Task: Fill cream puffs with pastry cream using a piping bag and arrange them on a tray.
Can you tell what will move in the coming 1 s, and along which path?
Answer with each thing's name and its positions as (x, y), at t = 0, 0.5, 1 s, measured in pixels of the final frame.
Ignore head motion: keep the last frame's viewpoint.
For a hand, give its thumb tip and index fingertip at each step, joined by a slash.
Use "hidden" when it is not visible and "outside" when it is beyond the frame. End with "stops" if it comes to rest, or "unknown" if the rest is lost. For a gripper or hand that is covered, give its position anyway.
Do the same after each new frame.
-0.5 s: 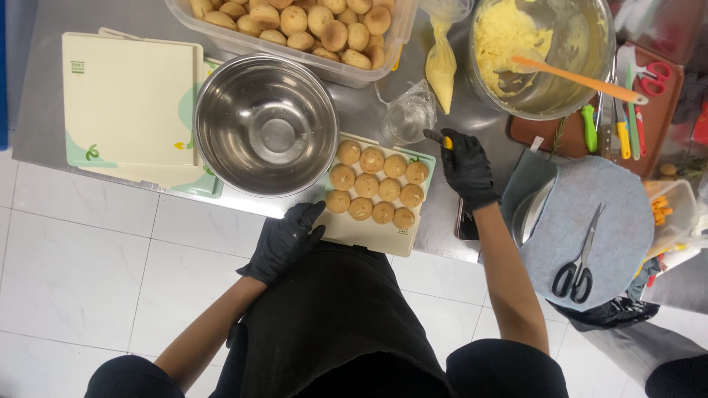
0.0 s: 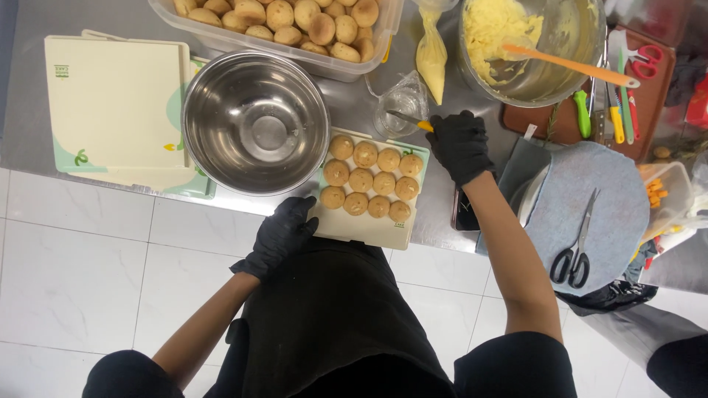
cream cutting board with twelve cream puffs: (370, 189) (366, 189) (357, 199)
left hand: (314, 222)/(311, 200) (309, 230)/(305, 224) (308, 237)/(310, 222)
right hand: (428, 137)/(436, 123) (425, 229)/(423, 227) (393, 246)/(393, 235)

